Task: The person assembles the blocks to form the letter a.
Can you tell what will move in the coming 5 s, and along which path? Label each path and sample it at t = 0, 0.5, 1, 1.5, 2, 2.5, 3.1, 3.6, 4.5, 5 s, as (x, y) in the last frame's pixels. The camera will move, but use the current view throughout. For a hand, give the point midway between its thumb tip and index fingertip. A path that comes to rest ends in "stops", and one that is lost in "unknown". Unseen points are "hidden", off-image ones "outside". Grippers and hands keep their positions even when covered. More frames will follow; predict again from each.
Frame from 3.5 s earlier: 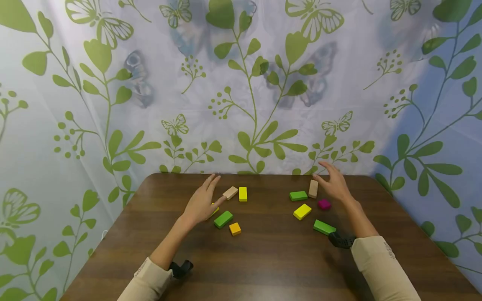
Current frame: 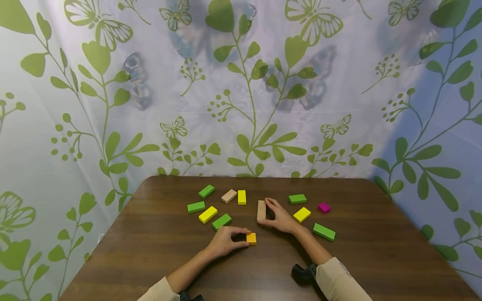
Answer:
small orange block: (251, 238) (253, 228) (258, 226) stops
yellow block: (242, 197) (242, 197) (242, 197) (242, 197) (242, 197) (242, 197) (245, 196) (248, 231) (257, 245) (260, 239)
left hand: (254, 239) (256, 230) (260, 226) (260, 225) (247, 206) (246, 194) (250, 197) (253, 231) (258, 246) (261, 240)

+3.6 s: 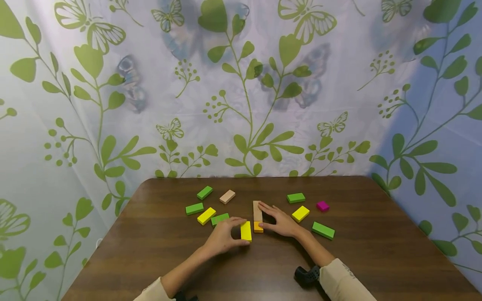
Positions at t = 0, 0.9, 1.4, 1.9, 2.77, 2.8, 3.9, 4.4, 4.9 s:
small orange block: (258, 227) (258, 227) (258, 227) (258, 227) (258, 227) (258, 227) (261, 217) stops
yellow block: (246, 232) (256, 245) (259, 240) (259, 239) (258, 240) (258, 240) (262, 231) stops
left hand: (252, 232) (257, 246) (260, 240) (260, 240) (259, 240) (259, 240) (263, 231) (255, 225) (222, 222)

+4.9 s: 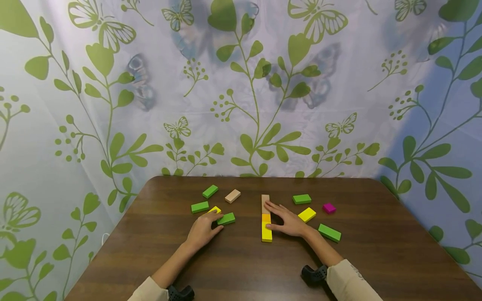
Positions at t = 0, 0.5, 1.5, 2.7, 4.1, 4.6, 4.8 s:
green block: (226, 219) (246, 208) (254, 195) stops
green block: (210, 191) (210, 191) (210, 191) (210, 191) (210, 191) (234, 194) (246, 207)
left hand: (228, 221) (247, 208) (252, 192) (241, 197) (213, 191) (236, 196) (248, 208)

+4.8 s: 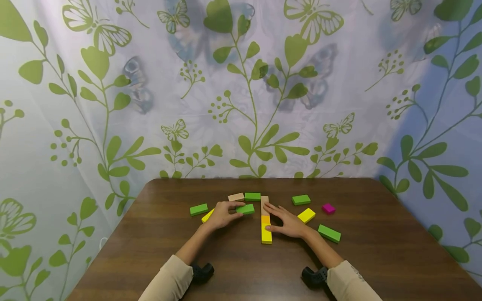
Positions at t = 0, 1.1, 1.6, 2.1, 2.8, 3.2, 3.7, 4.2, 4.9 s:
green block: (245, 209) (252, 219) stops
yellow block: (208, 216) (208, 216) (208, 216) (208, 216) (208, 216) (212, 216) (214, 217) (228, 220) (234, 220)
left hand: (247, 209) (255, 219) unknown

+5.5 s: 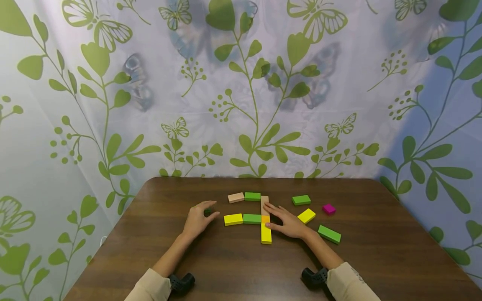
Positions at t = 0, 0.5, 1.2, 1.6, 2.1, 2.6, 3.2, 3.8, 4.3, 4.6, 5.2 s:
green block: (200, 209) (201, 209) (210, 220) (211, 228) (212, 228) (213, 229) (214, 230) stops
left hand: (221, 209) (203, 209) (212, 221) (213, 232) (215, 230) (216, 229) stops

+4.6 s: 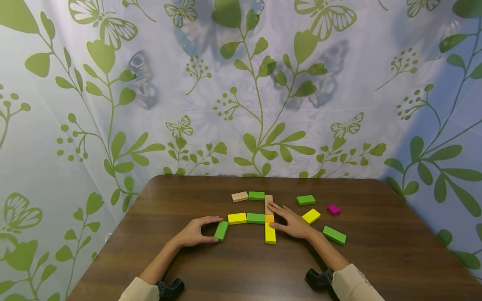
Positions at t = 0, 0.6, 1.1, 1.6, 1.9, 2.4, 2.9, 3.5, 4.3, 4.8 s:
green block: (306, 200) (306, 200) (306, 200) (305, 199) (297, 198) (236, 249) (230, 249) stops
right hand: (273, 216) (274, 215) (291, 194) (308, 200) (298, 200) (237, 249) (231, 251) (231, 253) (233, 250) (273, 220)

